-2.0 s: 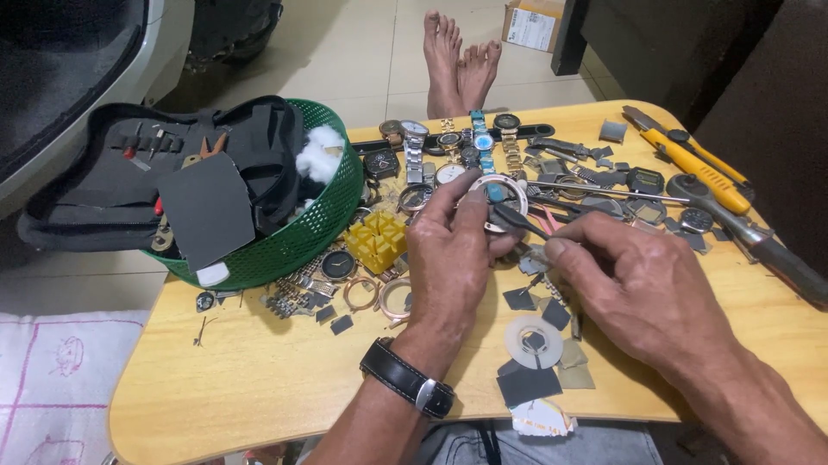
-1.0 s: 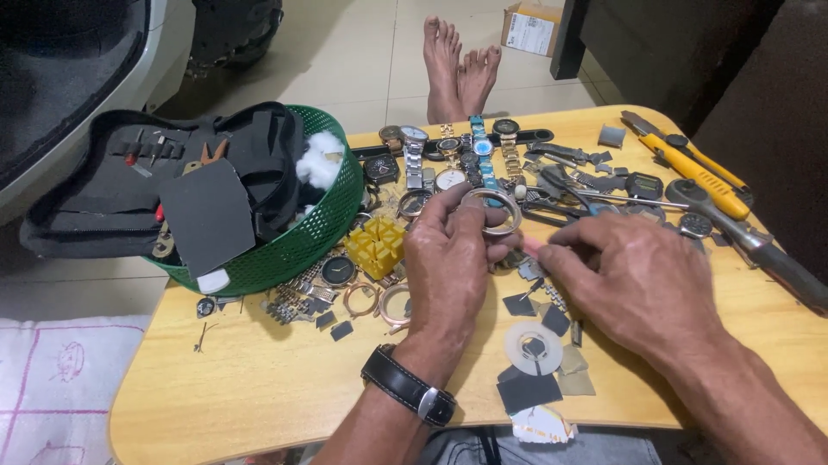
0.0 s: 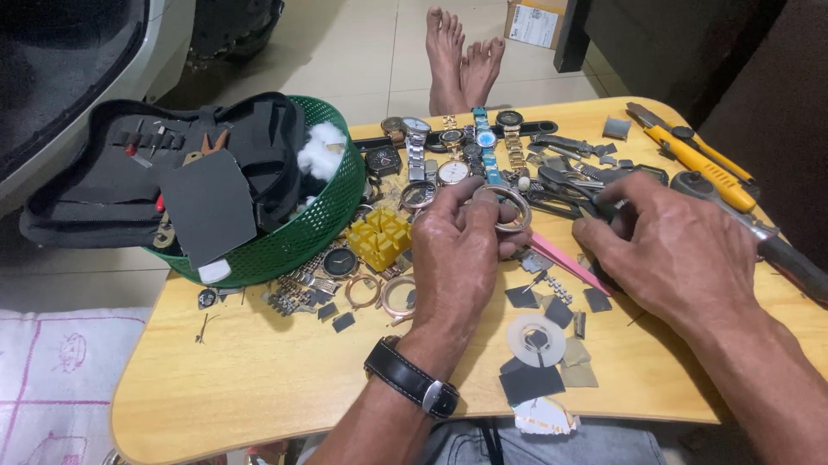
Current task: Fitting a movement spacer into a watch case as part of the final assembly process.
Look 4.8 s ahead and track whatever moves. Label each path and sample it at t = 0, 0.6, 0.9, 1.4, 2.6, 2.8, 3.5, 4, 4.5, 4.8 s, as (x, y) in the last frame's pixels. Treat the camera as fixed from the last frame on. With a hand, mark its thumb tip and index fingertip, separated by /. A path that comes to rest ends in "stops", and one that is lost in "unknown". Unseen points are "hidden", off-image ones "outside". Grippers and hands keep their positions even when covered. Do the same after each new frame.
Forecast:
round metal watch case: (502, 209) (506, 211) (519, 215) (518, 229) (475, 208) (479, 208) (491, 215) (530, 216) (515, 211) (511, 212)
pink tweezers: (569, 264) (569, 264) (569, 264) (569, 264) (554, 225) (551, 218) (548, 213) hidden hidden hidden
white plastic disc: (536, 340) (536, 340) (536, 340) (536, 340) (529, 248) (559, 257) hidden hidden hidden hidden
large dark sandpaper square: (532, 382) (532, 382) (532, 382) (532, 382) (532, 293) (532, 266) hidden hidden hidden hidden
white paper scrap: (545, 416) (545, 416) (545, 416) (545, 416) (526, 321) (524, 290) hidden hidden hidden hidden
small dark sandpaper piece: hidden hidden hidden (562, 210) (479, 181) (487, 182) (495, 189) (517, 216) (537, 240) (534, 238)
left hand: (491, 196)/(481, 176) (494, 198)/(487, 180) (507, 207)/(510, 169) (548, 222)/(545, 217) (471, 189)/(478, 190) (479, 188)/(486, 192) (485, 193)/(491, 196) (528, 209)/(542, 214) (492, 204)/(499, 182) (492, 202)/(498, 185)
right hand: (583, 224)/(617, 210) (595, 217)/(608, 218) (613, 184)/(617, 192) (575, 210)/(568, 224) (520, 267)/(539, 229) (574, 191)/(590, 183) (544, 239)/(551, 235) (544, 217)/(532, 212) (555, 222)/(580, 185) (555, 220)/(564, 193)

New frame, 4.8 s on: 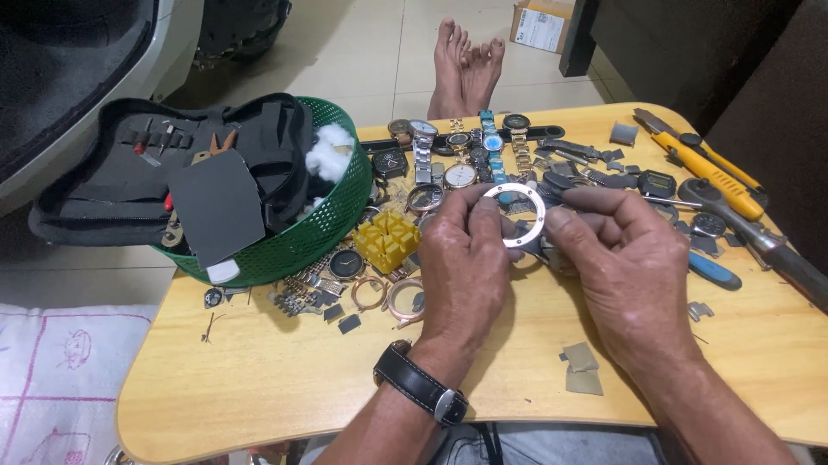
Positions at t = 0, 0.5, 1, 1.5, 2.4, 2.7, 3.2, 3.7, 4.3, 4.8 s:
round metal watch case: (514, 214) (507, 219) (521, 222) (520, 228) (532, 244) (546, 244) (546, 254) (546, 236) (549, 224) (545, 241)
left hand: (495, 205)/(501, 188) (489, 208)/(497, 192) (501, 208)/(513, 191) (502, 210)/(518, 196) (520, 221)/(532, 215) (527, 217)/(534, 226) (532, 218)/(540, 231) (526, 226)/(532, 210) (528, 224)/(530, 207) (520, 212)/(523, 245)
right hand: (558, 224)/(567, 196) (555, 227)/(564, 194) (547, 230)/(541, 219) (548, 232)/(541, 213) (553, 229)/(540, 210) (566, 213)/(556, 196) (559, 221)/(552, 199) (567, 213)/(557, 204) (579, 205)/(561, 207) (560, 218)/(548, 227)

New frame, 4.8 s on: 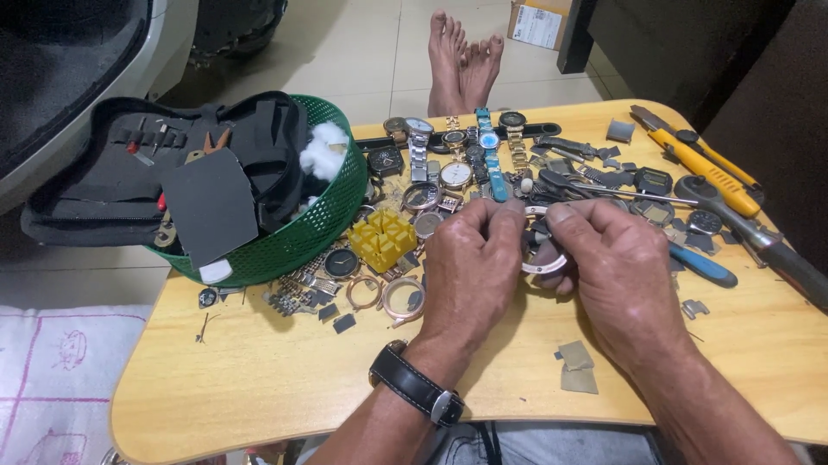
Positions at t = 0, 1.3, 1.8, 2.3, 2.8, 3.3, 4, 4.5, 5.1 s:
left hand: (517, 211)/(520, 244) (517, 202)/(523, 235) (527, 225)/(530, 226) (523, 221)/(530, 218) (518, 222)/(532, 201) (523, 222)/(516, 182) (524, 230)/(520, 187) (526, 224)/(532, 222) (529, 224)/(537, 219)
right hand: (558, 217)/(546, 226) (557, 218)/(544, 225) (571, 207)/(556, 214) (562, 214)/(551, 224) (560, 215)/(548, 220) (568, 217)/(556, 195) (565, 219)/(567, 183) (567, 215)/(571, 185) (564, 214)/(563, 191)

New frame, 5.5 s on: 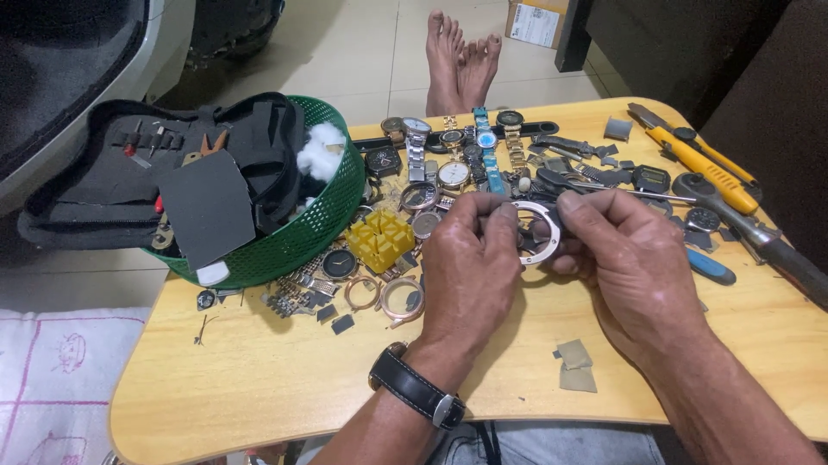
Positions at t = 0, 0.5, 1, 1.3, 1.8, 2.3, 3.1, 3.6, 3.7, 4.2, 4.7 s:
round metal watch case: (530, 232) (549, 250) (545, 247) (552, 254) (555, 249) (542, 239) (531, 238) (537, 231) (540, 234) (543, 237) (550, 235)
left hand: (509, 216)/(514, 209) (530, 224)/(540, 221) (526, 223)/(537, 219) (535, 228)/(546, 225) (539, 224)/(542, 209) (524, 225)/(532, 221) (514, 222)/(523, 223) (509, 227)/(524, 223) (516, 228)/(530, 234) (533, 224)/(534, 249) (547, 235)/(561, 238)
right hand: (572, 207)/(565, 213) (561, 203)/(558, 216) (562, 211)/(558, 217) (567, 208)/(560, 215) (570, 208)/(564, 217) (567, 213)/(559, 220) (583, 215)/(579, 212) (551, 234)/(546, 212) (546, 233)/(543, 214) (547, 232)/(542, 210) (562, 220)/(558, 204)

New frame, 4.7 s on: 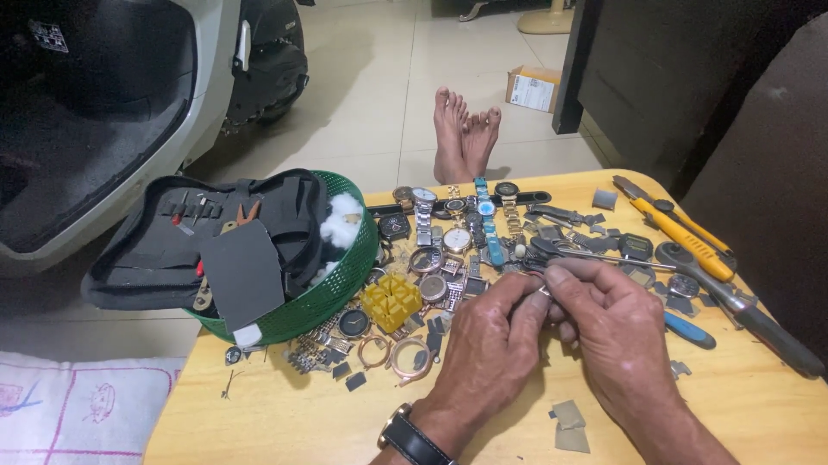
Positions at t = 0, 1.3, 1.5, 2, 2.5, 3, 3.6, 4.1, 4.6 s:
left hand: (541, 300)/(554, 302) (541, 300)/(543, 315) (535, 301)/(542, 311) (531, 303)/(539, 315) (531, 303)/(539, 316) (526, 300)/(534, 312) (525, 299)/(539, 303) (521, 299)/(535, 299) (520, 301)/(539, 296)

